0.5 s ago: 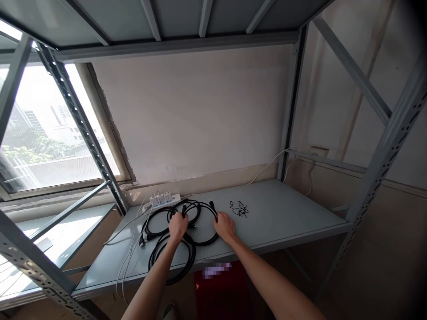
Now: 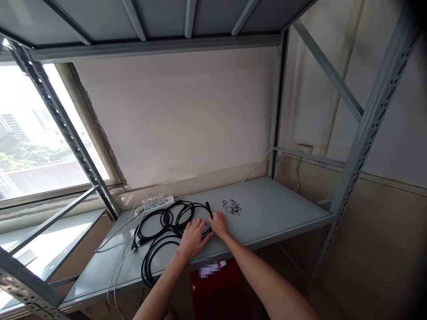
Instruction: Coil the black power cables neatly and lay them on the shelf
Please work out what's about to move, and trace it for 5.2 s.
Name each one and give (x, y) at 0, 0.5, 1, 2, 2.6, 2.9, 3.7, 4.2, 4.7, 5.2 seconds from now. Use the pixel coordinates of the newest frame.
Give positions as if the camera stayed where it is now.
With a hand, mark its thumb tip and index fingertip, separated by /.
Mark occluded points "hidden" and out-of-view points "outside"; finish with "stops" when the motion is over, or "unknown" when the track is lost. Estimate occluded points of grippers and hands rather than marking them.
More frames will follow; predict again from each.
black twist tie: hidden hidden (241, 205) (243, 203) (231, 203) (205, 223) (212, 216) (211, 222) stops
left hand: (209, 231)/(207, 226) (204, 234)/(204, 237) stops
right hand: (211, 215)/(210, 222) (223, 208)/(222, 209) (240, 201)/(242, 205) (243, 199)/(244, 203) (230, 201)/(233, 203) (204, 220)/(203, 221) (213, 214)/(210, 216) (210, 223)/(211, 224) (212, 219)/(214, 224) (212, 220)/(212, 222)

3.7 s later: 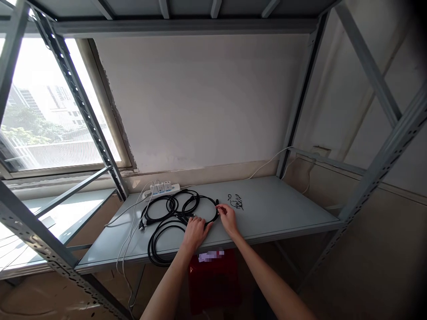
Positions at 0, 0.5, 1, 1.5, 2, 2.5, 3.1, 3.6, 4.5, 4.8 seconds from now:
right hand: (218, 206)/(215, 207) (215, 214)/(215, 214) (217, 210)/(219, 215) (217, 211)/(216, 213) (218, 210)/(220, 214) (218, 209)/(222, 216) (219, 208)/(223, 214) (218, 209)/(220, 213) (216, 213)/(218, 213) (216, 214)/(215, 213)

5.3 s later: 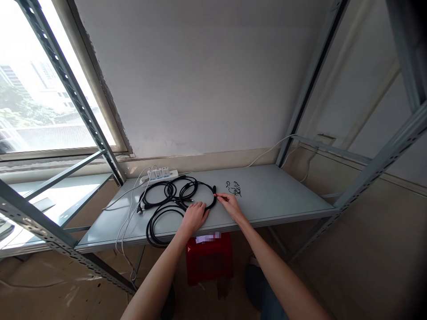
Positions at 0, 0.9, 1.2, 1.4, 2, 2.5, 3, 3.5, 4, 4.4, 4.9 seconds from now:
black twist tie: (216, 196) (216, 199) (214, 199) (213, 196) (214, 193) (212, 194) (212, 198) (214, 199) (213, 201) (212, 202) (211, 204)
right hand: (217, 197)/(213, 195) (217, 204)/(217, 201) (213, 200)/(214, 200) (210, 196)/(213, 196) (215, 194)/(211, 196) (212, 195)/(210, 195) (211, 200)/(208, 201) (218, 207)/(210, 204) (218, 200)/(217, 203) (215, 206)/(216, 210) (216, 204)/(216, 206)

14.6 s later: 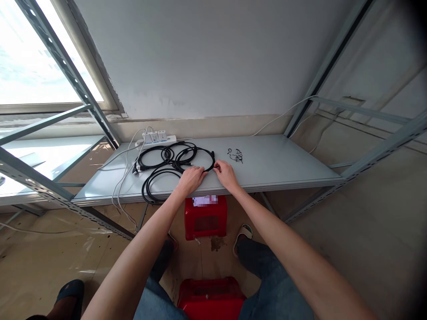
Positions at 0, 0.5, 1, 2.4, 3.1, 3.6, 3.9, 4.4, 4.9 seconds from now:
black power cable coil: (161, 187) (161, 187) (161, 187) (161, 187) (154, 180) stops
left hand: (207, 173)/(202, 175) (206, 173)/(202, 175) (206, 173)/(203, 176) (200, 175)/(206, 163) (180, 170)/(191, 157) (210, 172)/(211, 171) stops
right hand: (215, 169)/(213, 169) (219, 169)/(211, 169) (220, 168)/(214, 168) (224, 164)/(219, 165) (224, 163)/(220, 163) (218, 163)/(216, 167) (216, 165)/(215, 170) (216, 164)/(215, 168) (219, 168)/(211, 169)

